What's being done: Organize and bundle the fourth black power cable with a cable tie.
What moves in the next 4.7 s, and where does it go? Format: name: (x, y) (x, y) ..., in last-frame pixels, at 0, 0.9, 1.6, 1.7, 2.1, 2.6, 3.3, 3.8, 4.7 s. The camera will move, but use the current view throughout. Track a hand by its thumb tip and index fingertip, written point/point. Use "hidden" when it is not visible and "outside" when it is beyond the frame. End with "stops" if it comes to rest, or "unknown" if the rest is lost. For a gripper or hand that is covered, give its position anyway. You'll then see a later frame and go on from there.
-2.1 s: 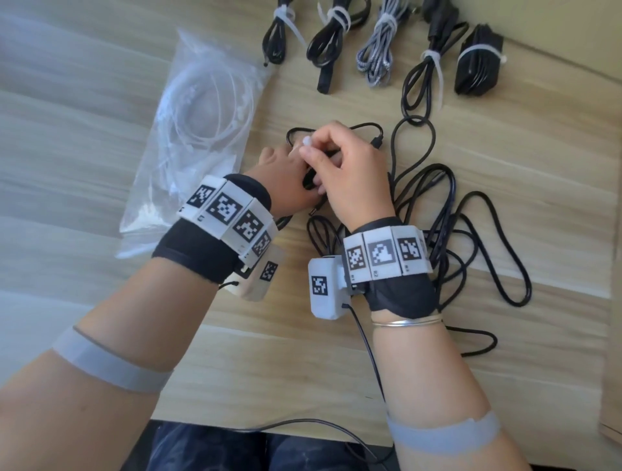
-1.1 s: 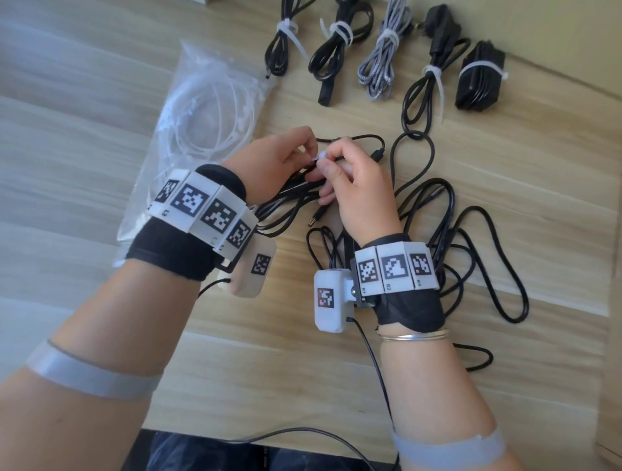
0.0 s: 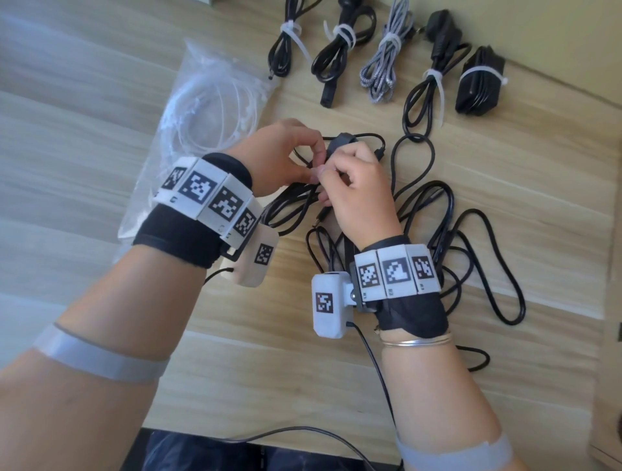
black power cable with angled plug: (311, 187) (305, 195) (318, 166) (323, 164) (367, 151) (399, 162) (409, 165) (402, 168) (406, 173)
white cable tie: (317, 171) (304, 171) (326, 164) (328, 161) (368, 143) (402, 159) (415, 162) (407, 166) (413, 172)
left hand: (321, 175)/(319, 165) (308, 181)/(322, 176) (312, 161)/(305, 155) (317, 160)/(311, 153) (370, 147)/(356, 138) (356, 146)/(370, 147) (390, 151)/(398, 157) (399, 153)/(394, 153) (423, 151)/(421, 166)
right hand: (321, 163)/(320, 186) (307, 163)/(320, 196) (347, 159)/(368, 194) (351, 164)/(358, 193) (374, 152)/(354, 173) (387, 183)/(368, 173) (397, 179)/(386, 163) (399, 179)/(394, 173) (404, 182)/(390, 175)

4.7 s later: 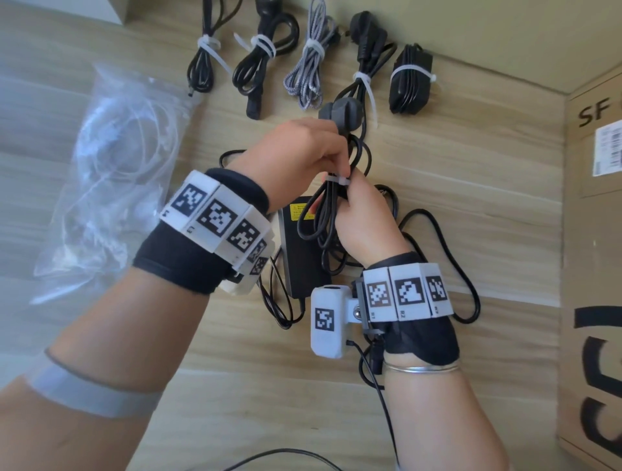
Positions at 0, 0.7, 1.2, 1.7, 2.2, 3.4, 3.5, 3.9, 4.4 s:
black power cable with angled plug: (335, 181) (340, 178) (341, 172) (338, 173) (339, 176) (363, 180) (368, 178) (388, 179) (437, 162)
white cable tie: (337, 180) (342, 178) (342, 170) (339, 172) (340, 175) (365, 181) (369, 179) (388, 179) (439, 162)
left hand: (338, 159)/(341, 173) (339, 148)/(327, 150) (331, 153)/(329, 148) (326, 151)/(325, 155) (328, 155)/(329, 159) (358, 183)/(361, 157) (367, 191)/(376, 167) (390, 197)/(383, 175) (437, 160)/(416, 171)
right hand: (333, 190)/(321, 184) (335, 188)/(330, 179) (338, 182)/(332, 169) (338, 184)/(330, 178) (338, 188)/(331, 182) (363, 195)/(361, 176) (367, 192)/(364, 171) (384, 203)/(375, 164) (426, 174)/(427, 153)

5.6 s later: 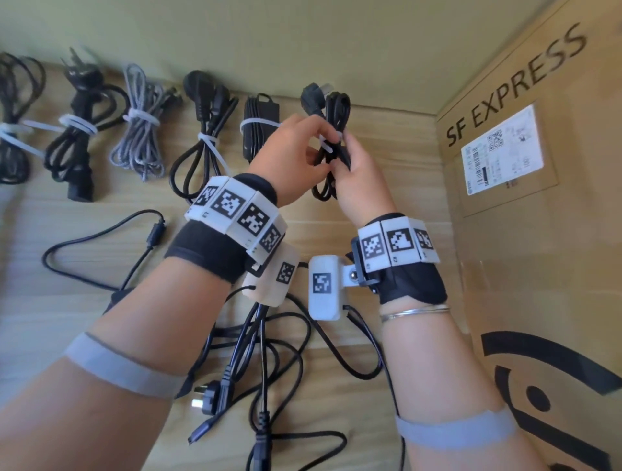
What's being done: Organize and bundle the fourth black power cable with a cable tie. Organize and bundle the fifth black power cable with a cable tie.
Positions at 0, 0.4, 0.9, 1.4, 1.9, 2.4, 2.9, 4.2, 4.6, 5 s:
black power cable with angled plug: (329, 144) (318, 143) (314, 143) stops
black power cable with block connector: (258, 335) (258, 335) (258, 335) (258, 335) (258, 335) (258, 335) (255, 311) (266, 294) (235, 273) (210, 239)
white cable tie: (327, 147) (320, 141) (311, 145) stops
left hand: (327, 160)/(337, 139) (305, 152)/(323, 140) (302, 144)/(319, 139) (304, 159)/(324, 153) (271, 221)/(294, 213) (218, 257)/(242, 246) (230, 253)/(251, 248) (256, 270)/(235, 274) (258, 287)/(234, 260) (239, 270)/(229, 242)
right hand: (336, 158)/(342, 125) (318, 163)/(320, 133) (314, 148)/(330, 124) (324, 162)/(317, 143) (292, 230)/(282, 214) (254, 280)/(254, 264) (261, 304)/(278, 280) (291, 237)/(296, 232) (267, 228)/(270, 227) (272, 267)/(267, 224)

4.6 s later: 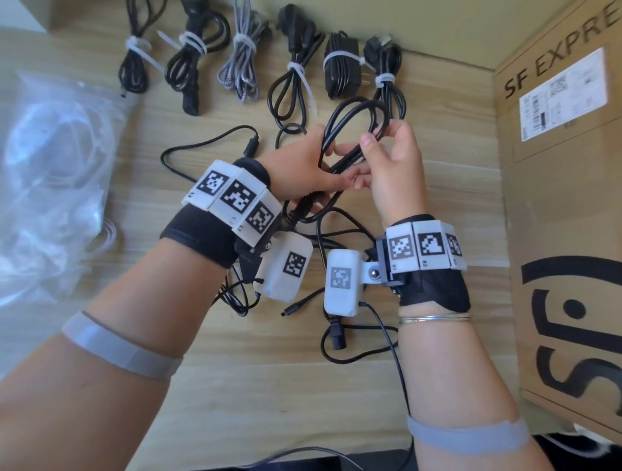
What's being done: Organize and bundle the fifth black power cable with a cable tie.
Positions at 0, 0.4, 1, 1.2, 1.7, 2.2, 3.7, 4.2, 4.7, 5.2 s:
black power cable with block connector: (335, 170) (312, 143) (318, 154) (328, 161) (320, 119) (316, 128) (308, 147) (295, 150) (260, 104) (251, 137)
left hand: (355, 181)/(337, 157) (343, 164)/(334, 141) (332, 161)/(343, 157) (356, 167)/(352, 167) (350, 115)/(336, 125) (359, 115)/(335, 140) (320, 150)/(308, 146) (304, 160)/(295, 137) (282, 103)/(272, 101) (289, 146)/(256, 143)
right hand: (366, 133)/(372, 129) (356, 177)/(355, 139) (376, 125)/(364, 139) (381, 129)/(362, 126) (338, 150)/(321, 150) (302, 167)/(306, 142) (340, 147)/(343, 166) (299, 151)/(304, 152) (237, 213)/(250, 239) (287, 201)/(275, 196)

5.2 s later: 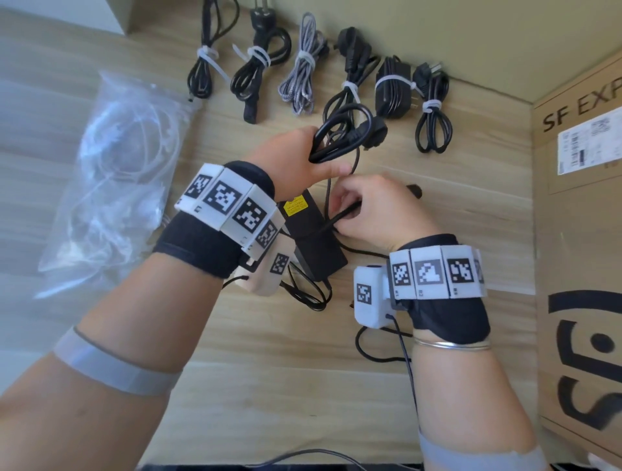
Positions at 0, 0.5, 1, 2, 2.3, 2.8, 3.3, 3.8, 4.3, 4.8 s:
black power cable with block connector: (321, 153) (306, 182) (271, 184) (129, 174) (131, 186) (134, 188) (134, 193) (141, 196) (170, 186) (201, 181)
white cable tie: hidden hidden hidden hidden (161, 234) (159, 229) (167, 231) (206, 252) (226, 245) (236, 226)
left hand: (353, 164)/(320, 157) (317, 205)/(307, 185) (282, 197)/(282, 191) (153, 169)/(133, 186) (152, 185)/(136, 198) (155, 186)/(139, 199) (157, 193)/(140, 205) (160, 197)/(142, 207) (191, 183)/(174, 196) (224, 182)/(217, 189)
right hand: (340, 215)/(331, 209) (311, 189)/(305, 180) (326, 142)/(308, 113) (189, 201)/(167, 203) (159, 217)/(166, 221) (151, 230)/(167, 226) (164, 223)/(177, 222) (223, 206)/(217, 225) (232, 202)/(228, 211) (242, 196)/(236, 200)

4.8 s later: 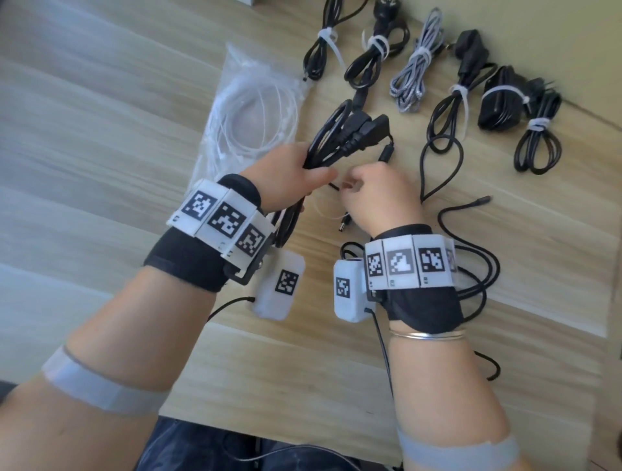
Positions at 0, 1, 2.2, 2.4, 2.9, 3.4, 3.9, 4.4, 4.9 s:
black power cable with block connector: (313, 163) (318, 191) (320, 196) (320, 196) (321, 199) (324, 205) (324, 207) (325, 206) (319, 210)
white cable tie: (330, 214) (324, 169) (334, 181) (337, 179) (337, 184) (336, 188) (340, 195) (337, 197) (323, 185)
left hand: (338, 169)/(324, 174) (306, 189)/(330, 143) (321, 169)/(324, 183) (323, 172)/(326, 187) (328, 177)/(332, 192) (333, 190)/(342, 186) (342, 198)/(339, 191) (332, 195)/(334, 191) (325, 199)/(323, 195)
right hand: (344, 185)/(333, 188) (334, 175)/(324, 188) (342, 184)/(338, 196) (345, 184)/(338, 194) (340, 186)/(333, 195) (328, 191)/(349, 200) (341, 185)/(341, 208) (355, 190)/(348, 205) (320, 181)/(350, 210)

